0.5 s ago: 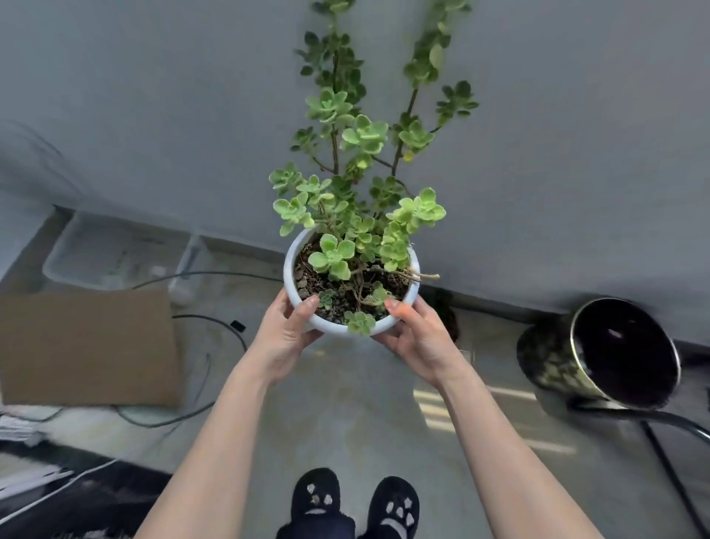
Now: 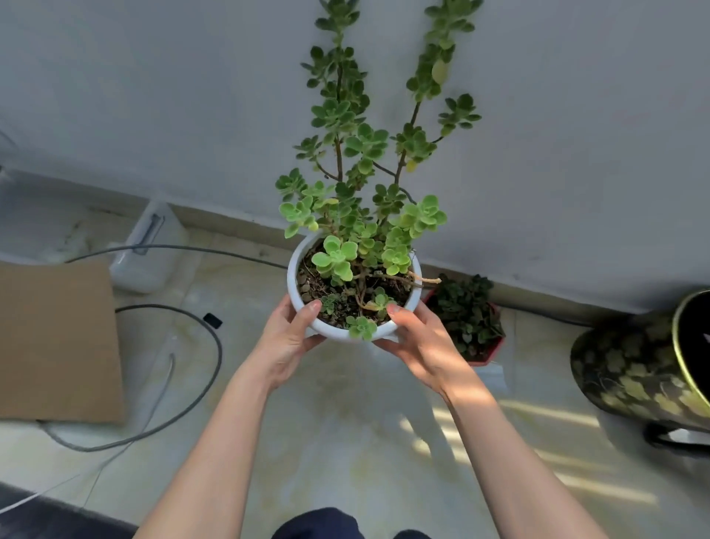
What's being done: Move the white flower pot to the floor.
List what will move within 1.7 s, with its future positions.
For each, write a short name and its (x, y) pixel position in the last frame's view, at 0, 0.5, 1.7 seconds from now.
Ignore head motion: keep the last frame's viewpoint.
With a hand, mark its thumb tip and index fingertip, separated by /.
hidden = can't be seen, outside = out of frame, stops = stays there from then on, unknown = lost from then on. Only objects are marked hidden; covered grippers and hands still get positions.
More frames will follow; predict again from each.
white flower pot with tall succulent: (355, 284) (349, 299) (349, 319)
left hand: (326, 301)/(321, 290) (324, 309)/(324, 298) (328, 329)/(328, 317)
right hand: (382, 312)/(382, 299) (371, 317)/(368, 312) (368, 333)/(365, 322)

